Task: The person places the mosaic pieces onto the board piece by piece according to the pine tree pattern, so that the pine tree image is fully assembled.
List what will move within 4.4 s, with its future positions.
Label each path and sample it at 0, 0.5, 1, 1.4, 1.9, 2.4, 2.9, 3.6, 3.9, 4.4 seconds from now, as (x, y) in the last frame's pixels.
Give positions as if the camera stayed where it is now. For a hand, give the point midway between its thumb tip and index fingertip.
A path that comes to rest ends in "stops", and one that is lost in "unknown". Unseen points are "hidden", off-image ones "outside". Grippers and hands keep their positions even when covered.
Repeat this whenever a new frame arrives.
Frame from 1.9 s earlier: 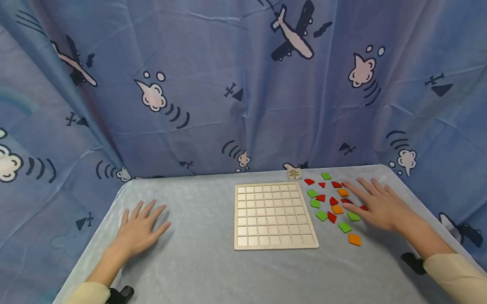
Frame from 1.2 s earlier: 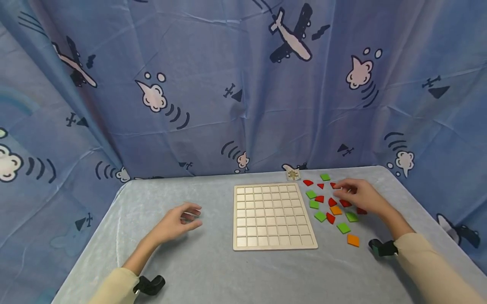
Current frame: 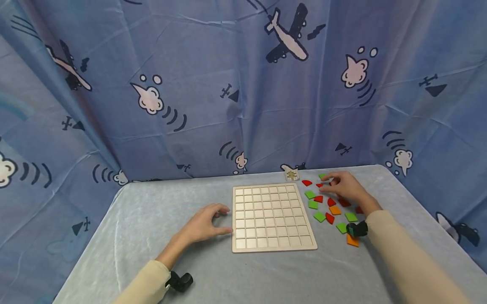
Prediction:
small red triangle tile: (319, 185) (319, 185) (319, 185) (320, 185) (317, 180) (307, 180) (299, 179) (292, 182) (283, 186) (271, 189)
right hand: (328, 185) (325, 185) (327, 187) (327, 187) (324, 182) (313, 183) (305, 181) (298, 178) (291, 182) (280, 185)

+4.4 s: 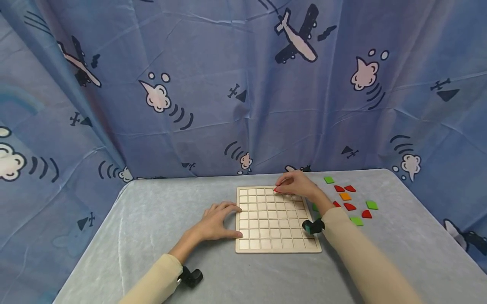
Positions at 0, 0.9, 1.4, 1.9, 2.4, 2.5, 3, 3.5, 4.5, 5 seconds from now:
right hand: (284, 187) (277, 188) (276, 190) (278, 188) (288, 185) (291, 186) (309, 185) (322, 186) (325, 186) (318, 184)

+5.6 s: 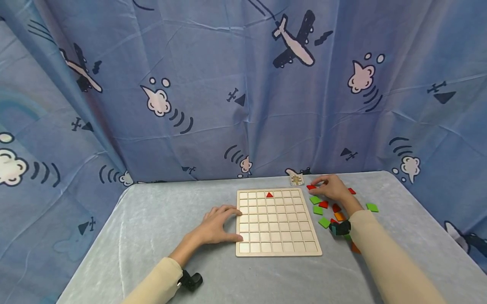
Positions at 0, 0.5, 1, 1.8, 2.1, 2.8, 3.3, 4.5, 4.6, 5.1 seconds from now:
red trapezoid tile: (311, 187) (311, 187) (311, 184) (318, 188) (319, 190) (311, 191) (301, 191) (275, 195) (275, 196) (273, 199)
right hand: (318, 188) (319, 188) (318, 186) (326, 190) (326, 193) (318, 191) (308, 190) (284, 192) stops

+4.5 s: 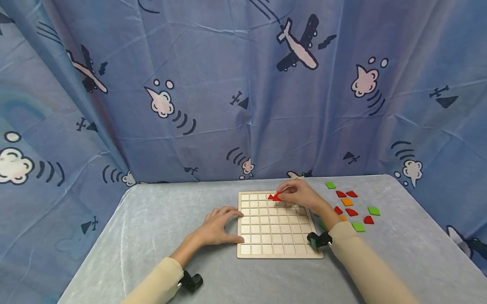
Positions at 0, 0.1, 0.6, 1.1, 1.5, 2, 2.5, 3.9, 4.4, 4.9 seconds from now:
red trapezoid tile: (276, 198) (277, 198) (274, 201) (269, 203) (265, 203) stops
right hand: (286, 194) (285, 194) (283, 196) (278, 198) (274, 199) (272, 200) (272, 200) (287, 196) (305, 199) (324, 199)

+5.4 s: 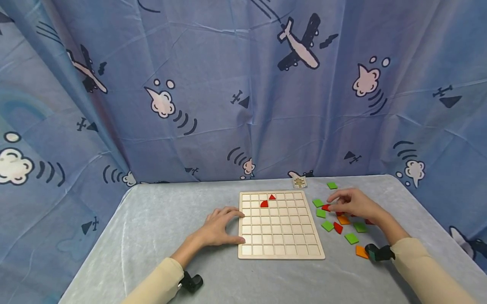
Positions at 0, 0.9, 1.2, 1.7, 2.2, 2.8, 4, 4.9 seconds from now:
red trapezoid tile: (326, 208) (327, 207) (327, 207) (328, 207) (327, 208) (326, 202) (306, 198) (282, 201)
right hand: (336, 205) (334, 208) (334, 208) (335, 208) (335, 208) (332, 200) (315, 196) (292, 198)

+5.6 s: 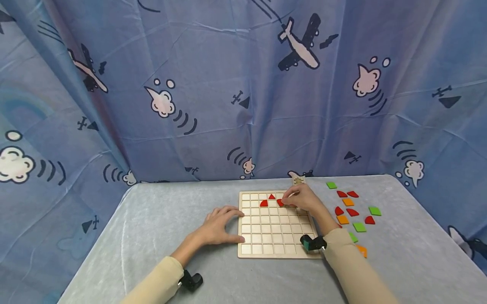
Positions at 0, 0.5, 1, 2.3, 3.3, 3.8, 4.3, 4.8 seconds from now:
right hand: (290, 199) (291, 199) (292, 199) (302, 198) (327, 210) (327, 212) (327, 213) (328, 209)

